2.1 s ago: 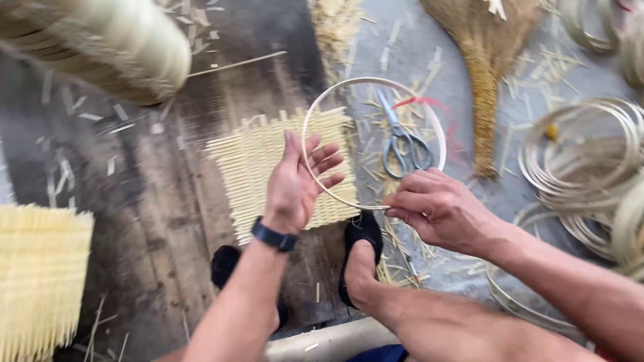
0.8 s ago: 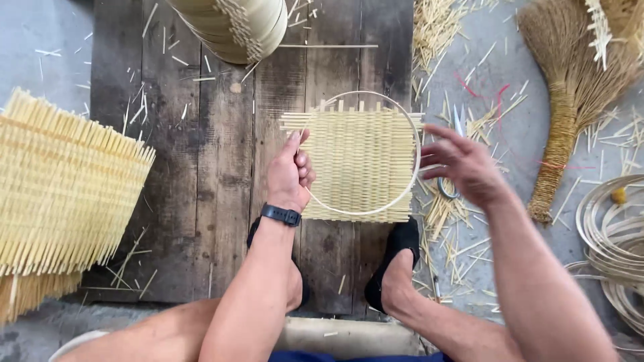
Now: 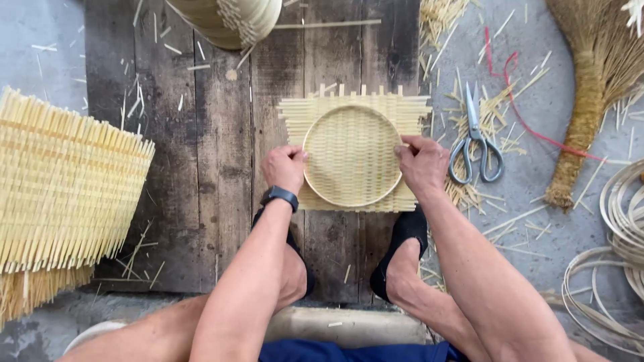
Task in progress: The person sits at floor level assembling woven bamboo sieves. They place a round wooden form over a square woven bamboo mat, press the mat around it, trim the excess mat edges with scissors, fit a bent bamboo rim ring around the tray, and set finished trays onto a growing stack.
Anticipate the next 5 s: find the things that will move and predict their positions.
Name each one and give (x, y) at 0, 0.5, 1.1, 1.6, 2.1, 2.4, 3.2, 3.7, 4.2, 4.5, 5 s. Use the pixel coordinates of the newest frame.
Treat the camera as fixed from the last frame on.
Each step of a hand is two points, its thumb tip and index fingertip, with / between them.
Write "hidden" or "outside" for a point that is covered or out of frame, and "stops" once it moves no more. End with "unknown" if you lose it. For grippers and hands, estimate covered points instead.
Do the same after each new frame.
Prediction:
thin bamboo rim ring: (353, 156) (353, 152) (354, 160) (361, 150) (365, 139) (357, 150) (356, 157) (352, 159) (367, 111) (361, 141) (382, 141)
woven bamboo mat: (354, 151) (354, 151) (354, 151) (357, 136) (363, 123) (356, 135) (358, 145) (354, 149) (382, 108) (377, 140) (402, 133)
round wooden form with handle: hidden hidden hidden hidden hidden hidden hidden hidden (366, 115) (359, 138) (381, 139)
large metal scissors: (475, 139) (475, 139) (475, 139) (475, 139) (475, 139) (475, 139) (475, 139) (475, 139) (475, 139) (464, 133) (470, 177)
left hand: (302, 153)/(299, 148) (305, 148)/(300, 145) (304, 150)/(301, 148) (355, 107)/(356, 96) (358, 95)/(356, 94) (354, 104)/(353, 104) (357, 92)/(350, 108) (341, 96)/(330, 125) (373, 134)/(355, 126) (359, 189)/(343, 149) (380, 163)/(386, 117)
right hand: (397, 147)/(403, 137) (400, 144)/(407, 138) (399, 149)/(407, 144) (328, 201)/(328, 156) (331, 185)/(328, 151) (362, 136)/(359, 108) (380, 98)/(382, 118) (383, 99)/(384, 122) (512, 155)/(518, 156) (451, 168)/(475, 155) (448, 192)/(458, 194)

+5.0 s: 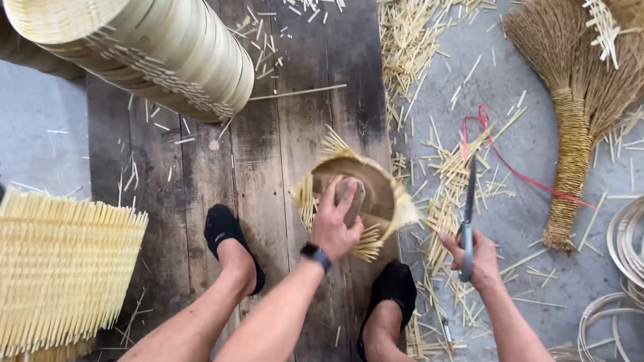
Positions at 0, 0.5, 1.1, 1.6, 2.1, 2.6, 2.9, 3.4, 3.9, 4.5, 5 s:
thin bamboo rim ring: (352, 200) (347, 210) (348, 210) (345, 220) (342, 214) (344, 212) (349, 220) (343, 212) stops
woven bamboo mat: (352, 200) (347, 210) (347, 212) (345, 222) (340, 214) (342, 212) (347, 220) (341, 212) stops
round wooden form with handle: (351, 198) (350, 208) (352, 210) (350, 222) (344, 213) (345, 213) (349, 220) (344, 212) stops
large metal scissors: (467, 226) (412, 209) (418, 198) (402, 199) (404, 198) (410, 199) (405, 201) (406, 196) (407, 197) (399, 198) (394, 195)
curved strip of woven bamboo trimmings: hidden hidden hidden hidden hidden (378, 182) (392, 201) (417, 202) (437, 202) (433, 201) (427, 181)
left hand: (355, 220)/(350, 178) (354, 229)/(344, 189) (346, 232)/(357, 192) (332, 232)/(361, 204) (361, 234)/(334, 188) (353, 245)/(350, 191) (343, 250)/(361, 199) (344, 234)/(340, 187) (323, 233)/(350, 194) (365, 233)/(360, 201) (357, 234)/(359, 216)
right hand: (442, 244)/(457, 245) (421, 225)/(440, 214) (422, 209)/(439, 201) (413, 207)/(431, 199) (411, 211)/(431, 200) (426, 207)/(438, 204) (421, 210)/(436, 198) (420, 210)/(432, 196) (427, 212)/(432, 203) (408, 208)/(430, 193) (414, 205)/(429, 197)

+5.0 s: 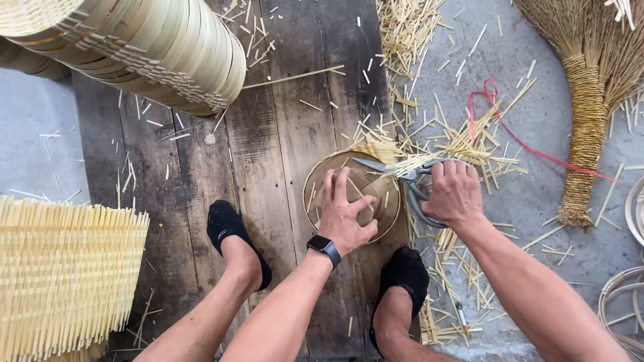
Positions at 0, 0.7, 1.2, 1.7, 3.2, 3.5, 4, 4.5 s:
thin bamboo rim ring: (352, 198) (354, 193) (355, 211) (357, 200) (364, 210) (361, 205) (359, 193) (370, 189)
woven bamboo mat: (352, 198) (354, 193) (355, 211) (357, 200) (364, 210) (361, 205) (360, 193) (370, 188)
round wooden form with handle: (353, 198) (354, 192) (357, 210) (357, 199) (363, 207) (361, 202) (361, 191) (381, 198)
large metal scissors: (408, 176) (424, 176) (418, 185) (481, 163) (480, 171) stops
curved strip of woven bamboo trimmings: (443, 159) (462, 149) (466, 149) (509, 101) (505, 113) stops
left hand: (371, 220)/(372, 201) (367, 211)/(351, 162) (358, 229)/(372, 179) (352, 160)/(345, 142) (318, 180)/(315, 180) (321, 207)/(326, 211) (346, 230)/(350, 223) (337, 226)/(330, 200)
right hand: (429, 185)/(445, 176) (441, 193)/(453, 170) (437, 198)/(451, 181) (460, 196)/(490, 186) (410, 212)/(408, 205) (402, 213)/(400, 214) (396, 217)/(393, 212) (384, 210)/(410, 180)

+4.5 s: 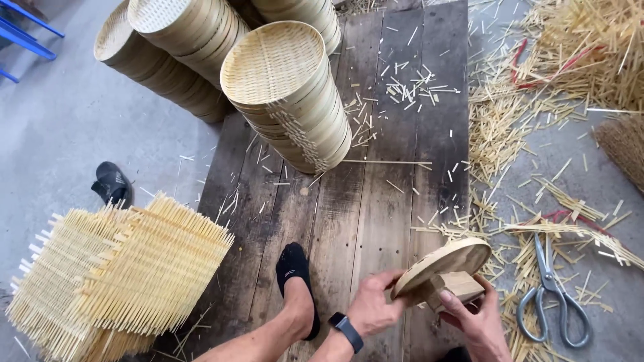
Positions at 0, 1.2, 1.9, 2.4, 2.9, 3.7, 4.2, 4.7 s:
thin bamboo rim ring: (441, 267) (404, 288) (414, 169) (266, 62) (268, 63) hidden hidden hidden
woven bamboo mat: (441, 267) (404, 288) (414, 169) (266, 62) (268, 65) hidden hidden hidden
round wooden form with handle: (448, 282) (534, 337) (534, 332) (537, 337) (515, 308) (422, 270) (419, 268) hidden
woven bamboo mat: (154, 265) (154, 265) (154, 265) (154, 265) (154, 265) (164, 265) (150, 277) (388, 263)
left hand: (405, 291)/(402, 268) (367, 250)/(364, 252) (382, 218)/(398, 209) (263, 100)/(276, 91) (335, 162)/(336, 161) (160, 258)/(119, 243) (137, 265)/(135, 255) (368, 222)/(379, 208)
right hand: (449, 294)/(475, 277) (519, 349)/(578, 326) (502, 344)/(555, 305) (504, 351)/(556, 311) (513, 338)/(549, 288) (450, 300)/(441, 308) (451, 301)/(448, 304) (447, 295)/(448, 275)

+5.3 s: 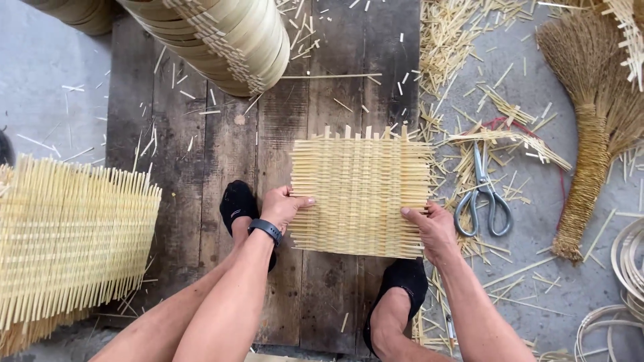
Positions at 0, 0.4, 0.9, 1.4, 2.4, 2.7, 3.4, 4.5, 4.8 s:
woven bamboo mat: (360, 195) (377, 192) stops
thin bamboo rim ring: hidden hidden hidden hidden (641, 255) (633, 249) (396, 220) (374, 187) (376, 192)
bundle of bamboo rings: (630, 259) (630, 259) outside outside outside stops
left hand: (311, 199)/(307, 193) (313, 198)/(289, 183) (262, 199)/(236, 188) (277, 193)/(254, 180) (266, 195)/(247, 184) (298, 188)/(284, 174) (329, 165)/(349, 180) (329, 180)/(325, 169) (329, 185)/(327, 167)
right hand: (404, 211)/(405, 201) (546, 226)/(567, 223) outside (631, 238)/(637, 233) (574, 274)/(579, 272) (565, 273)/(565, 270) (492, 238)/(472, 204) (423, 188)/(431, 182) (428, 188)/(433, 185)

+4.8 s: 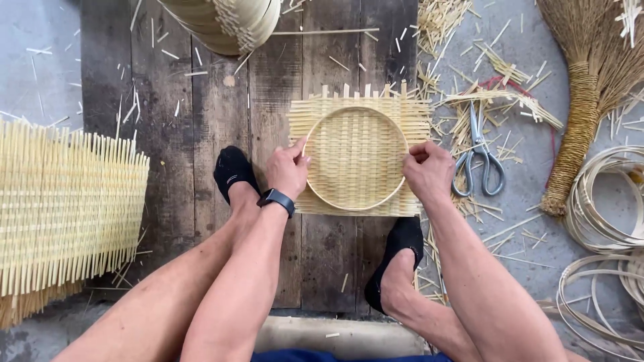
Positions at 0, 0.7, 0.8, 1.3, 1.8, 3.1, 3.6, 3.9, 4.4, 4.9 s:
round wooden form with handle: hidden hidden hidden hidden hidden hidden hidden hidden (397, 110) (362, 144)
large metal scissors: (478, 153) (478, 153) (478, 153) (478, 153) (478, 153) (478, 153) (478, 153) (478, 153) (478, 153) (464, 152)
woven bamboo mat: (359, 154) (359, 154) (359, 154) (359, 154) (368, 135) (359, 145) (360, 148) (365, 152) (406, 102) (371, 139)
thin bamboo rim ring: (356, 158) (357, 153) (358, 152) (358, 161) (367, 141) (358, 151) (358, 155) (363, 157) (395, 107) (363, 146)
left hand: (307, 153)/(305, 134) (310, 153)/(301, 145) (310, 154)/(301, 147) (309, 160)/(301, 154) (355, 102)/(357, 92) (360, 90)/(347, 105) (359, 96)/(347, 110) (338, 101)/(331, 116) (387, 114)/(379, 93) (379, 156)/(343, 125)
right hand: (408, 153)/(412, 149) (405, 152)/(412, 146) (405, 153)/(413, 146) (407, 162)/(412, 155) (332, 195)/(335, 147) (378, 103)/(378, 100) (389, 108)/(382, 113) (533, 93)/(526, 104) (516, 204)/(513, 204) (455, 182)/(471, 171)

